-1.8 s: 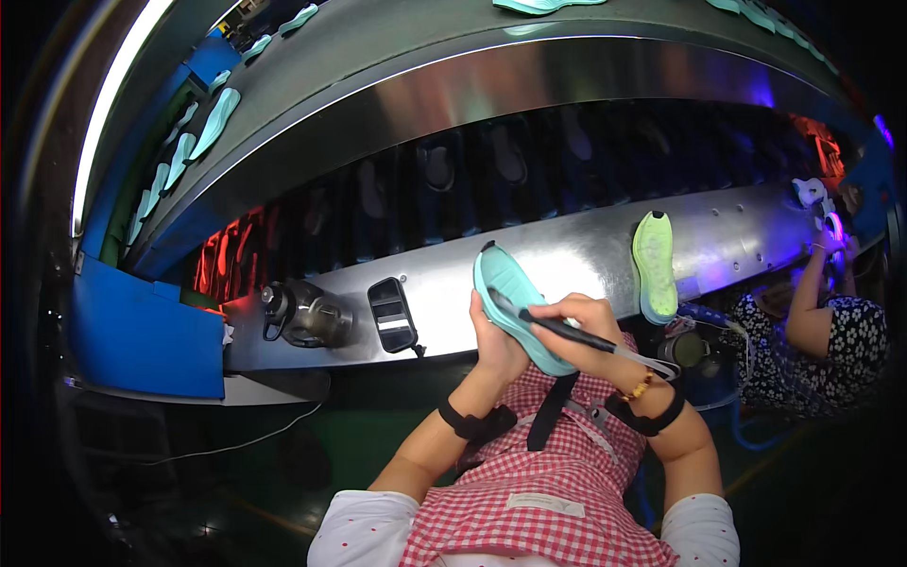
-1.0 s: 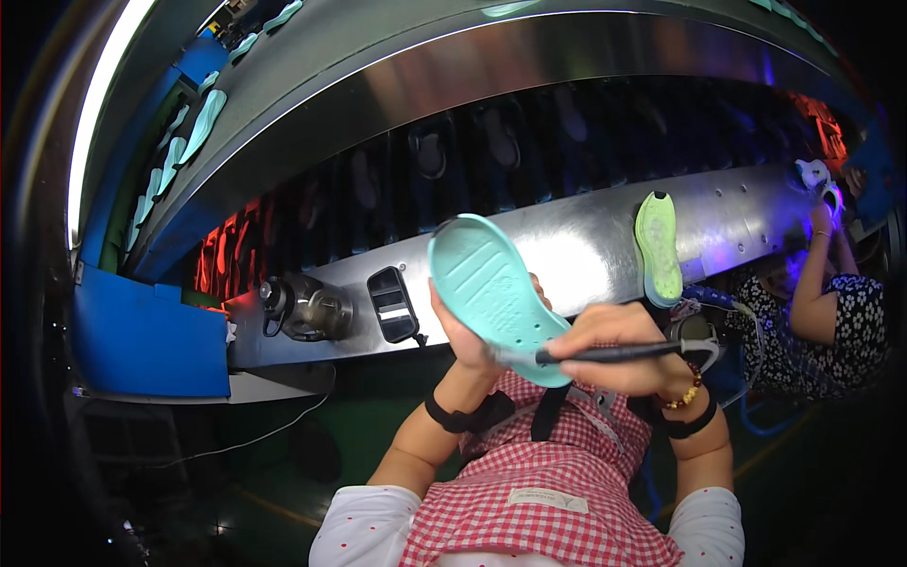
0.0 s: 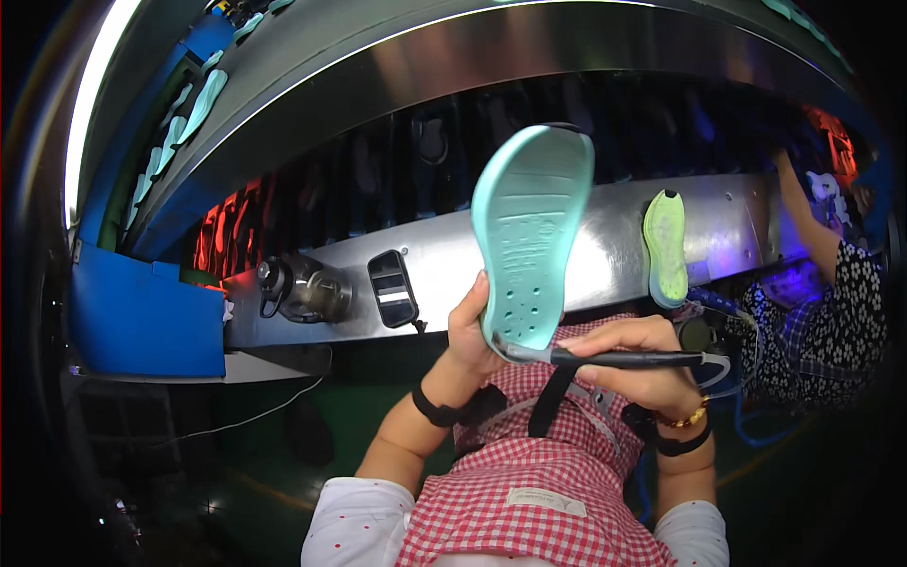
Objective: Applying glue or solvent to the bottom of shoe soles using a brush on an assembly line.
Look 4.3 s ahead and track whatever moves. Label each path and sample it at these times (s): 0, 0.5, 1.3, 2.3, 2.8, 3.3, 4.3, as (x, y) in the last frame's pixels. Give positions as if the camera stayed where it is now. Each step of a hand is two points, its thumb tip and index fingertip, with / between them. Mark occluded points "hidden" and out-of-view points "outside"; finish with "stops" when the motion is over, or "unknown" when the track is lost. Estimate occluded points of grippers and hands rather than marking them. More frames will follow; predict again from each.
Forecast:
black-handled glue brush: (602, 359) (622, 360) (643, 376) (622, 350) (595, 311) (598, 329) (626, 356)
turquoise shoe sole: (531, 241) (584, 303) (512, 299) (484, 273) (497, 222) (513, 208) (579, 290)
left hand: (472, 270)/(530, 251) (544, 298)/(581, 298) (415, 234)/(492, 257) (397, 243)/(500, 206) (424, 252)/(507, 207) (449, 241)/(507, 199) (552, 270)/(576, 270)
right hand: (586, 373)/(575, 349) (614, 383)/(599, 370) (628, 395)/(622, 373) (591, 371)/(584, 343) (601, 319)/(588, 295) (586, 348)/(574, 322) (622, 363)/(600, 357)

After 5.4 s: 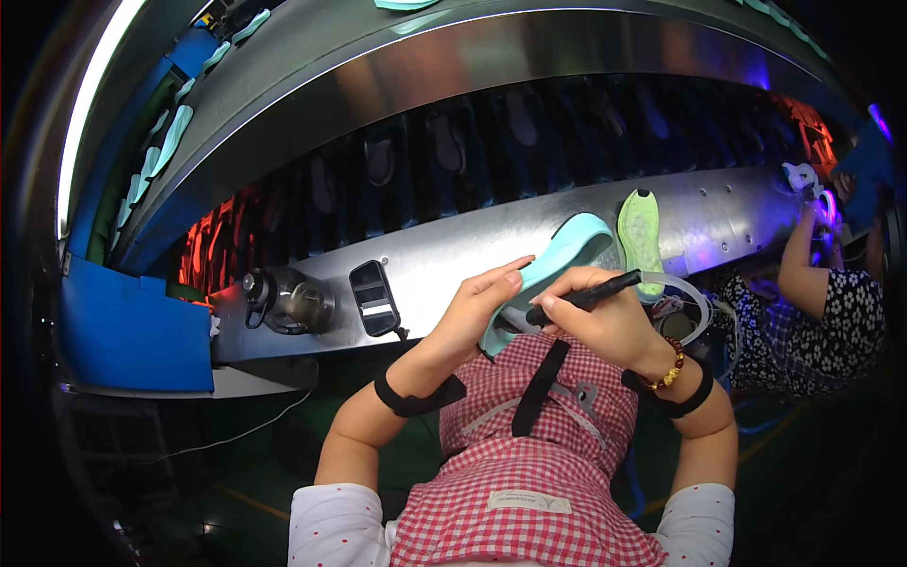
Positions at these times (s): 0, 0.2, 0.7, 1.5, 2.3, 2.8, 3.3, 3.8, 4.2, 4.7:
black-handled glue brush: (578, 298) (573, 284) (599, 276) (596, 245) (628, 282) (608, 273) (617, 270) (617, 270) (590, 277) (547, 304)
turquoise shoe sole: (546, 279) (541, 273) (522, 266) (525, 265) (251, 91) (200, 91) stops
turquoise shoe sole: (407, 3) (407, 3) (407, 3) (407, 3) (407, 3) outside (317, 66) (465, 280) (540, 302) (515, 288)
left hand: (520, 276)/(535, 262) (518, 271)/(532, 257) (490, 262)/(517, 245) (493, 263)/(522, 250) (217, 129)/(263, 84) (357, 24)/(341, 2) (253, 110)/(253, 97) (417, 270)/(466, 258) (482, 264)/(558, 264) (461, 268)/(523, 255)
right hand: (547, 302)/(545, 311) (545, 286)/(545, 297) (584, 277)/(577, 270) (585, 251)/(580, 233) (653, 291)/(633, 268) (610, 279)/(605, 276) (660, 260)/(610, 259) (614, 281)/(608, 258) (590, 284)/(580, 267) (538, 313)/(530, 289)

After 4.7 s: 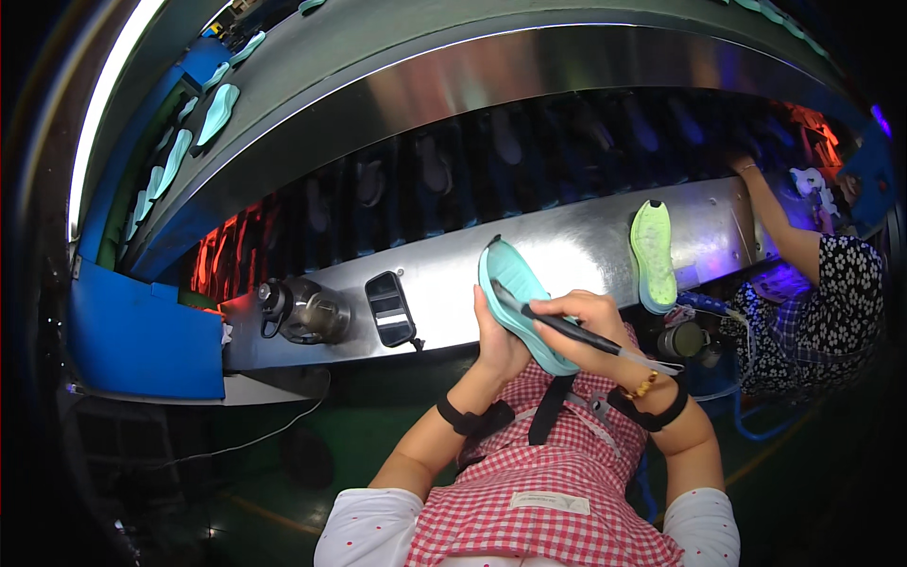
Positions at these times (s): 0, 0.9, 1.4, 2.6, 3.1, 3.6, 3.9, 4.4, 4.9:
black-handled glue brush: (556, 323) (601, 374) (603, 369) (629, 359) (630, 380) (579, 345) (607, 351) (603, 379) (591, 352)
turquoise shoe sole: (524, 308) (503, 298) (483, 288) (560, 338) (516, 310) (517, 325) (505, 317) (486, 297) (502, 254)
left hand: (474, 289)/(531, 277) (436, 278)/(517, 250) (398, 280)/(496, 241) (521, 323)/(555, 325) (418, 277)/(482, 285) (444, 291)/(532, 276) (422, 292)/(510, 266) (398, 289)/(485, 243) (448, 282)/(507, 244)
right hand: (547, 331)/(540, 309) (585, 385)/(573, 364) (592, 381)/(581, 360) (624, 381)/(609, 370) (617, 398)/(607, 379) (572, 354)/(565, 335) (586, 372)/(577, 353) (594, 392)/(582, 373) (581, 359)/(570, 339)

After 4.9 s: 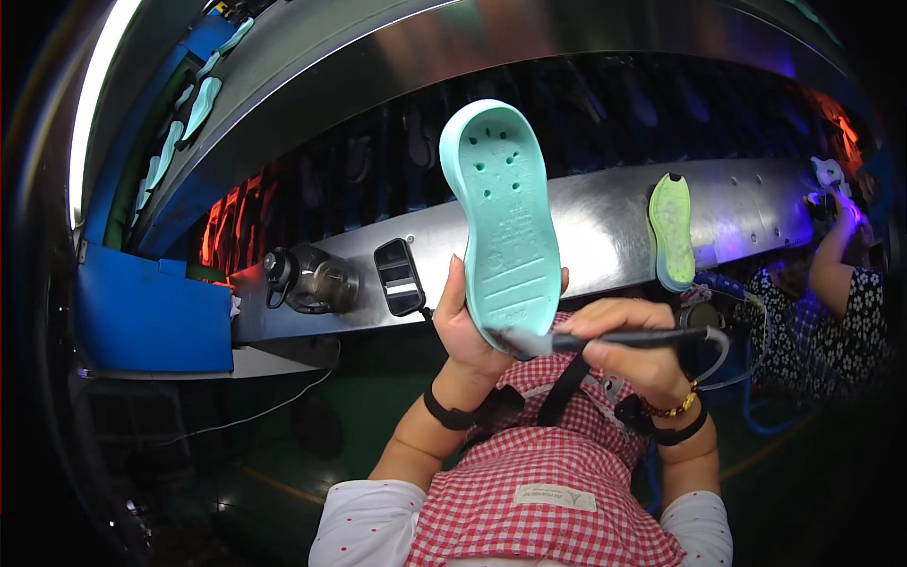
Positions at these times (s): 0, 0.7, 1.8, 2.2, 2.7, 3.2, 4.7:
black-handled glue brush: (598, 340) (607, 369) (644, 319) (605, 290) (603, 266) (598, 290) (630, 270)
turquoise shoe sole: (505, 227) (519, 209) (555, 290) (571, 272) (557, 258) (543, 246) (518, 246)
left hand: (445, 257)/(510, 217) (458, 228)/(525, 207) (532, 274)/(552, 273) (545, 263)/(567, 259) (529, 249)/(547, 240) (507, 242)/(548, 241) (481, 245)/(529, 243)
right hand: (587, 346)/(576, 324) (592, 381)/(580, 361) (636, 332)/(622, 316) (581, 301)/(573, 296) (587, 264)/(582, 264) (593, 298)/(579, 281) (671, 263)/(632, 257)

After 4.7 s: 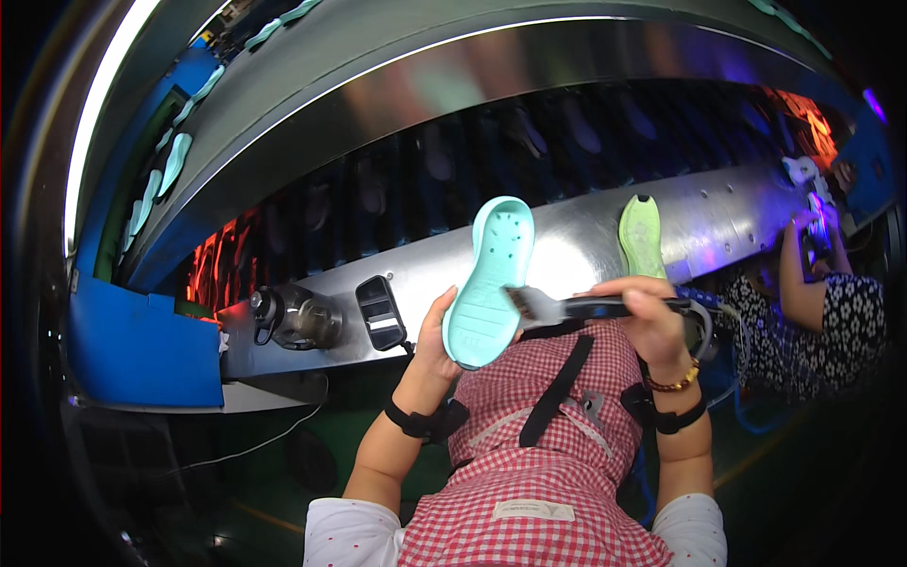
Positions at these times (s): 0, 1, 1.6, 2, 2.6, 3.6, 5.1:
black-handled glue brush: (592, 306) (657, 273) (661, 282) (658, 272) (592, 283) (575, 328) (591, 347)
turquoise shoe sole: (489, 283) (210, 121) stops
turquoise shoe sole: hidden outside outside (401, 41) (526, 305) (519, 310) (556, 270)
left hand: (452, 287)/(498, 282) (306, 7)/(297, 12) (421, 5)/outside (312, 62)/(312, 53) (471, 286)/(534, 276) (463, 279)/(531, 264) (489, 283)/(535, 274)
right hand: (632, 297)/(595, 293) (663, 283)/(666, 271) (662, 290)/(662, 275) (659, 276)/(657, 261) (590, 289)/(583, 274) (554, 349)/(544, 329) (575, 367)/(563, 343)

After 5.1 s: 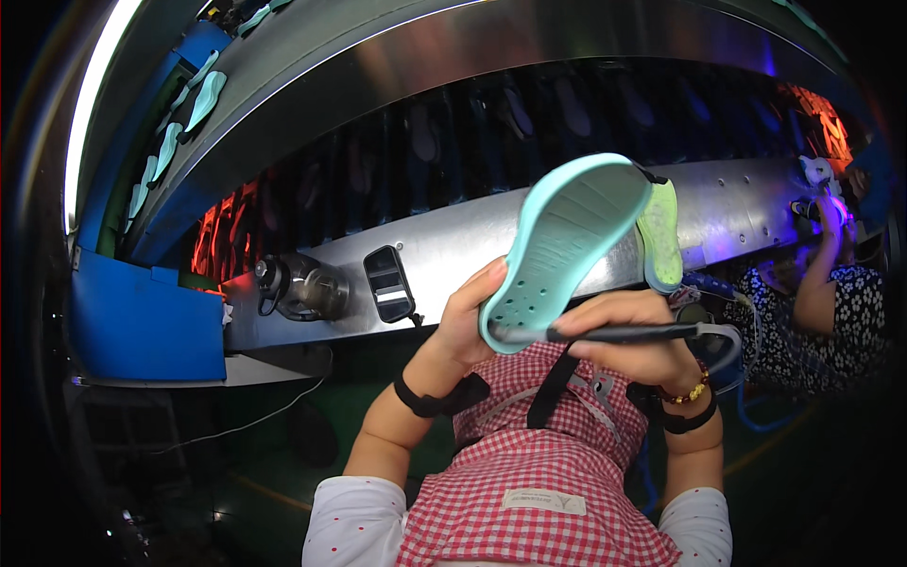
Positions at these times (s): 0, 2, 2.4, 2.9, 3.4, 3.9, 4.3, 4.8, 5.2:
black-handled glue brush: (595, 333) (578, 362) (601, 322) (581, 320) (590, 326) (628, 351) (621, 336) (624, 322) (600, 268)
turquoise shoe sole: (563, 251) (486, 281) (467, 260) (507, 223) (502, 203) (572, 294) (555, 305) (541, 282) (535, 260)
left hand: (493, 261)/(540, 253) (411, 257)/(494, 221) (377, 246)/(472, 205) (444, 254)/(503, 217) (444, 246)/(481, 192) (541, 277)/(565, 268) (533, 289)/(554, 286) (512, 271)/(534, 262) (506, 256)/(536, 244)
right hand: (578, 353)/(567, 328) (550, 369)/(544, 345) (586, 350)/(577, 331) (574, 336)/(565, 314) (574, 350)/(560, 328) (606, 372)/(589, 359) (623, 351)/(604, 337) (612, 339)/(594, 319) (595, 272)/(588, 258)

